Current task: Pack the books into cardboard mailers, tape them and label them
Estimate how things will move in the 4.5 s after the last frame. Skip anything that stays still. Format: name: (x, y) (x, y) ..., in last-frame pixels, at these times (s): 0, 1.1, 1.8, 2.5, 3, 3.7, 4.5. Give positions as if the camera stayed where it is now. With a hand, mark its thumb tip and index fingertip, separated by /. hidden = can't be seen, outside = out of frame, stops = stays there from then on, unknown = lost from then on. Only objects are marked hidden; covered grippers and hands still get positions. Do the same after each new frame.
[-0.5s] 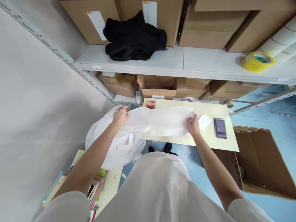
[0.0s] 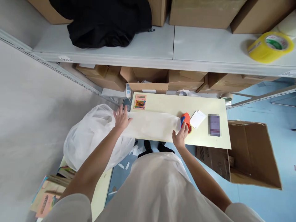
white foam wrap sheet: (152, 125) (150, 126) (141, 124) (141, 124) (147, 127) (145, 125) (147, 127)
small orange picture book: (140, 102) (140, 102) (139, 102) (159, 123) (166, 128) (166, 129) (168, 123)
left hand: (131, 117)/(126, 107) (152, 136)/(152, 125) (135, 105)/(136, 105) (153, 130)/(155, 125) (163, 140)/(165, 131) (163, 143)/(164, 134) unknown
right hand: (174, 131)/(183, 122) (169, 133)/(167, 125) (144, 106)/(148, 105) (165, 126)/(165, 125) (173, 137)/(174, 132) (170, 134)/(172, 134) (165, 134)/(166, 130)

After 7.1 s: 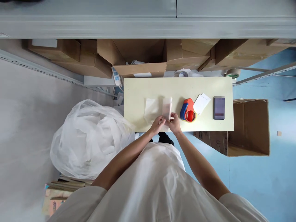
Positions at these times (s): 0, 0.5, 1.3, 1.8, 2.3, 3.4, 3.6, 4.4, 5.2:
white foam wrap sheet: (159, 111) (155, 112) (138, 91) (137, 88) stops
small orange picture book: (167, 110) (155, 111) (137, 89) (134, 86) (133, 89) hidden hidden hidden hidden
left hand: (164, 119)/(164, 116) (148, 115)/(144, 113) (131, 96)/(128, 95) (127, 96)/(125, 94) (142, 119)/(141, 115) outside/(121, 221) outside outside outside
right hand: (166, 120)/(169, 116) (159, 121)/(161, 116) (141, 100)/(142, 95) (142, 98)/(143, 94) (155, 126)/(156, 125) (123, 204)/(123, 197) outside outside outside

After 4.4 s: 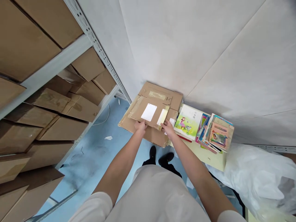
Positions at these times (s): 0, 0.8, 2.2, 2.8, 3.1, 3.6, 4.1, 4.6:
brown cardboard mailer box: (152, 109) (140, 99) outside outside outside outside outside outside
left hand: (145, 120)/(141, 118) (127, 119)/(122, 114) outside outside outside outside outside outside
right hand: (160, 123)/(162, 119) (185, 137)/(188, 131) outside outside outside outside outside outside

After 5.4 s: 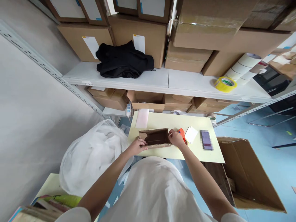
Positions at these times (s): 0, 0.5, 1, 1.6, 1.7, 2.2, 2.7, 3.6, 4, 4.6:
orange and blue tape dispenser: (182, 135) (182, 135) (182, 135) (182, 135) (182, 135) (181, 133) (176, 128) (167, 133) (168, 133) (171, 134)
left hand: (148, 149)/(146, 149) (148, 151)/(146, 150) (140, 143)/(138, 140) (148, 142)/(147, 133) (151, 143)/(152, 134) (154, 141)/(154, 134) (157, 143)/(157, 136) (160, 131)/(159, 133) (161, 136)/(160, 136) (142, 133)/(143, 137)
right hand: (170, 136)/(168, 134) (164, 137)/(163, 137) (167, 141)/(167, 135) (168, 141)/(166, 134) (169, 141)/(166, 134) (174, 142)/(177, 140) (185, 128)/(183, 128) (175, 128)/(175, 132) (176, 128)/(176, 132) (177, 129)/(178, 133)

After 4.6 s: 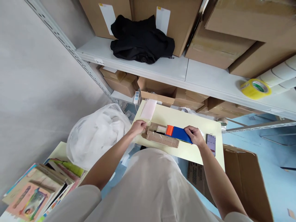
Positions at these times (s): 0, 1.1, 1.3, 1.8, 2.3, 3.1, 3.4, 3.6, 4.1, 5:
brown cardboard mailer box: (161, 136) (162, 135) (164, 136) (167, 134) (168, 133) (166, 133) (161, 134) (160, 134) (164, 134) (166, 135)
orange and blue tape dispenser: (179, 134) (173, 133) (175, 133) (191, 137) (194, 137) (199, 139) (190, 137) (186, 137) (195, 147) (195, 153)
left hand: (147, 125)/(146, 128) (156, 135)/(150, 122) (158, 147)/(160, 124) (157, 143)/(164, 126) (166, 146)/(170, 127) (175, 146)/(178, 130) (174, 146)/(176, 136) (174, 146)/(177, 138) (168, 138)/(169, 126) (150, 129)/(151, 126)
right hand: (185, 129)/(183, 133) (179, 130)/(178, 134) (180, 130)/(178, 134) (192, 134)/(191, 138) (192, 134)/(192, 139) (195, 141)/(199, 143) (184, 138)/(191, 139) (181, 138)/(186, 139) (192, 151)/(193, 149) (179, 137)/(180, 134)

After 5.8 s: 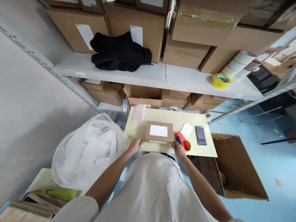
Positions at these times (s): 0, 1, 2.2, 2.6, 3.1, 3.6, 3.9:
brown cardboard mailer box: (159, 133) (159, 135) (162, 129) (162, 133) (163, 129) stops
left hand: (141, 144)/(143, 144) (148, 137)/(144, 128) (149, 138)/(149, 137) (154, 141)/(152, 129) (154, 139)/(148, 126) (138, 118)/(132, 115) (139, 119)/(134, 116)
right hand: (175, 147)/(173, 142) (171, 141)/(168, 140) (174, 127)/(172, 122) (168, 139)/(174, 128) (168, 141)/(178, 128) stops

